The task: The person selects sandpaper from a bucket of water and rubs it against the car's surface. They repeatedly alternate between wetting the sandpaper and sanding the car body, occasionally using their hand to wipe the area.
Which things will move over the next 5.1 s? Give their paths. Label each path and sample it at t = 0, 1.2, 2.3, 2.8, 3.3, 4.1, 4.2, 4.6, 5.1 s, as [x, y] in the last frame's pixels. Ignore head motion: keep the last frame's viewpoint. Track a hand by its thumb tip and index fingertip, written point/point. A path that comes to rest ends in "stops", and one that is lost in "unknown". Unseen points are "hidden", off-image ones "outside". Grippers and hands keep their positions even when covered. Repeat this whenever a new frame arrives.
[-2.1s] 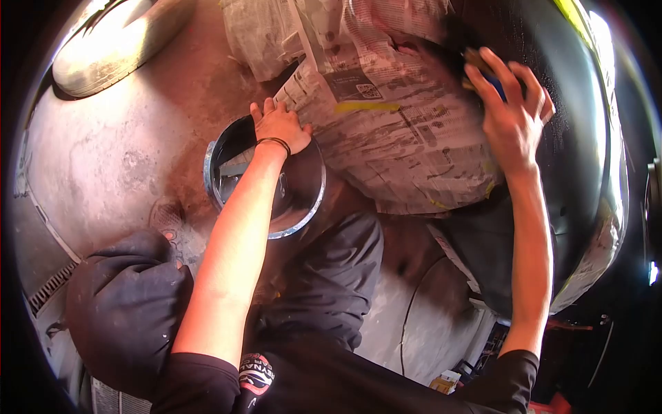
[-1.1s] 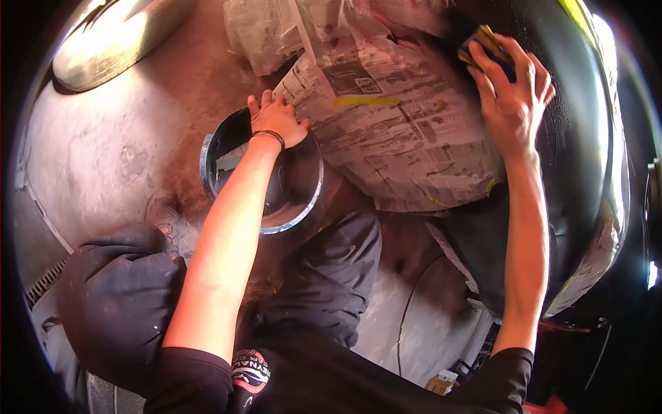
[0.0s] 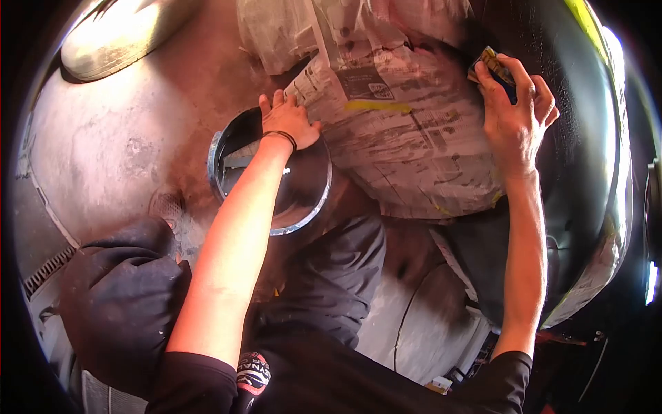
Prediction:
blue sanding block wrapped in sandpaper: [495, 75] [499, 68] [493, 70] [496, 64] [503, 76] [422, 154] [360, 158] [302, 164] [299, 167]
left hand: [316, 124]/[298, 113] [317, 126]/[298, 112] [316, 124]/[298, 112] [316, 127]/[299, 113] [316, 126]/[298, 114] [314, 118]/[303, 113] [313, 101]/[299, 105] [81, 314]/[62, 286] outside
right hand: [488, 85]/[479, 66] [499, 91]/[485, 69] [476, 66]/[484, 50] [470, 57]/[485, 49] [484, 79]/[497, 69] [407, 164]/[430, 152] [342, 171]/[361, 153] [292, 178]/[303, 157] [290, 179]/[300, 159]

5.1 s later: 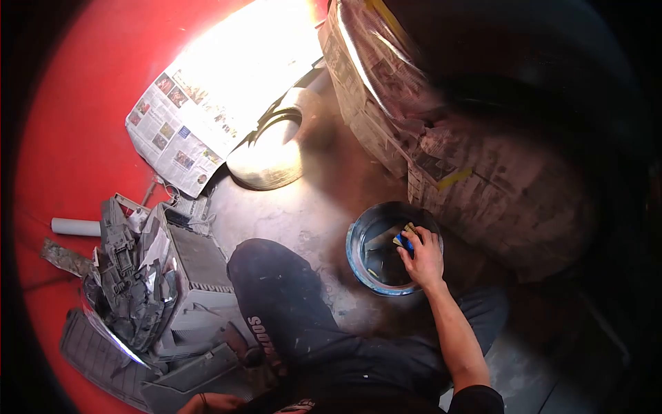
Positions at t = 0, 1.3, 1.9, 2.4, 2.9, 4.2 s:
left hand: [243, 401]/[250, 404] outside outside unknown

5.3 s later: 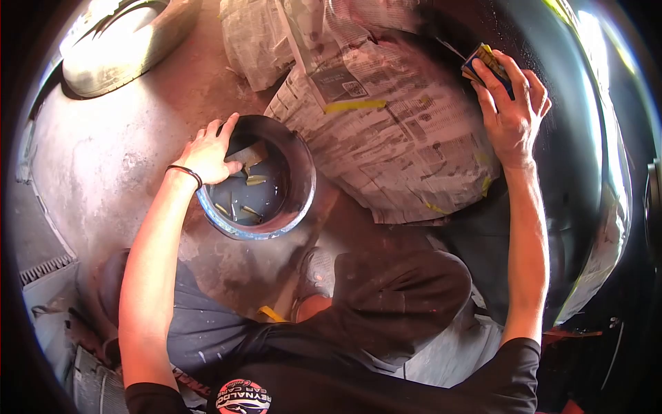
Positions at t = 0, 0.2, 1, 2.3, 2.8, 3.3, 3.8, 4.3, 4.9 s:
blue sanding block wrapped in sandpaper: [488, 69] [463, 45] [455, 28] [465, 52] [455, 40] [456, 42] [456, 50] stops
right hand: [477, 83]/[473, 60] [459, 69]/[451, 45] [445, 52]/[439, 28] [463, 64]/[445, 43] [463, 61]/[441, 41] [472, 55]/[442, 36] [469, 64]/[436, 45] [474, 71]/[440, 48] [479, 76]/[447, 51]

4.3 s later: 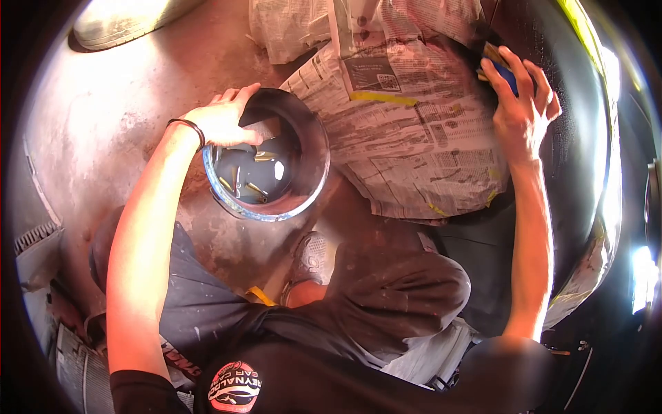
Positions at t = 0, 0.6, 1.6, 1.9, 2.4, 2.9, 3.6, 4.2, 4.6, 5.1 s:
blue sanding block wrapped in sandpaper: [499, 70] [503, 73] [522, 109] [454, 95] [270, 152] [519, 52] [505, 66] [508, 75] [507, 49] [502, 63]
right hand: [511, 96]/[488, 67] [514, 101]/[493, 72] [523, 122]/[507, 93] [452, 123]/[440, 98] [272, 189]/[274, 180] [511, 74]/[506, 44] [499, 82]/[492, 58] [500, 85]/[492, 63] [503, 69]/[489, 45] [501, 76]/[488, 55]

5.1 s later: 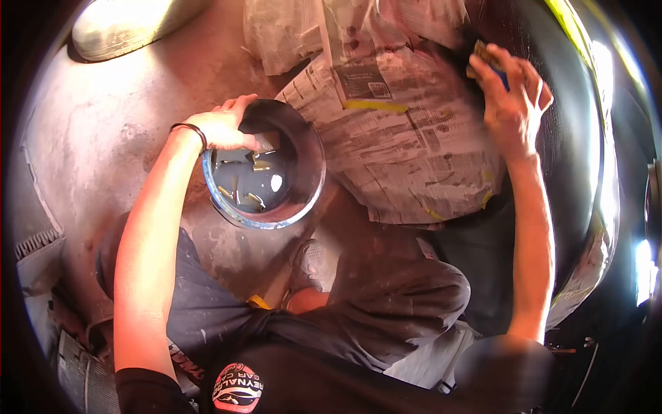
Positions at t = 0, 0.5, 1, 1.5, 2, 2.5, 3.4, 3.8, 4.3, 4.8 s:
blue sanding block wrapped in sandpaper: [488, 65] [496, 78] [487, 65] [485, 226] [502, 243] [497, 249] [501, 246] [497, 255] [497, 250] [469, 244]
left hand: [252, 151]/[251, 96] [253, 149]/[250, 96] [253, 148]/[252, 97] [272, 180]/[255, 155] [490, 115]/[470, 57] unknown
right hand: [488, 78]/[474, 58] [489, 89]/[481, 68] [487, 84]/[476, 63] [456, 242]/[462, 218] [471, 254]/[485, 237] [473, 260]/[478, 245] [469, 261]/[479, 244] [468, 271]/[480, 253] [468, 266]/[481, 247] [453, 270]/[456, 250]

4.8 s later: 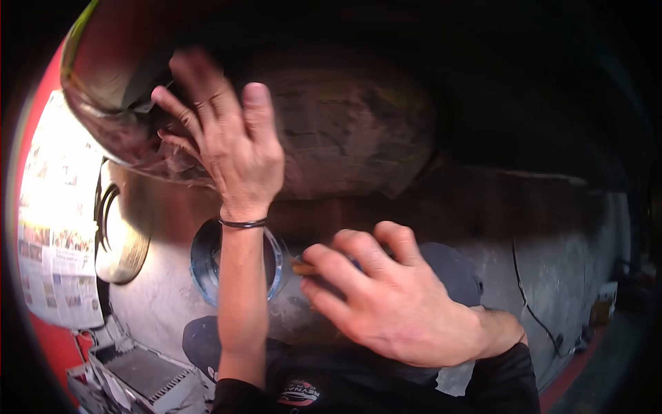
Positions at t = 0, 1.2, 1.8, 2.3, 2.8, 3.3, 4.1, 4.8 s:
blue sanding block wrapped in sandpaper: [321, 269] hidden hidden [232, 243] stops
dark gray sandpaper piece: hidden hidden [227, 262] [227, 275] [92, 43] [91, 66] outside hidden
left hand: [268, 89]/[200, 57] [193, 281]/[194, 282] [215, 264]/[217, 249] [211, 266]/[211, 258] [197, 247]/[191, 241] [196, 241]/[194, 235] [195, 242]/[197, 242] [195, 240]/[198, 246]
right hand: [343, 308]/[321, 283] [257, 258]/[262, 256] [227, 239]/[233, 244] [226, 267]/[222, 260] [117, 83]/[85, 69] [104, 118]/[85, 75] outside unknown

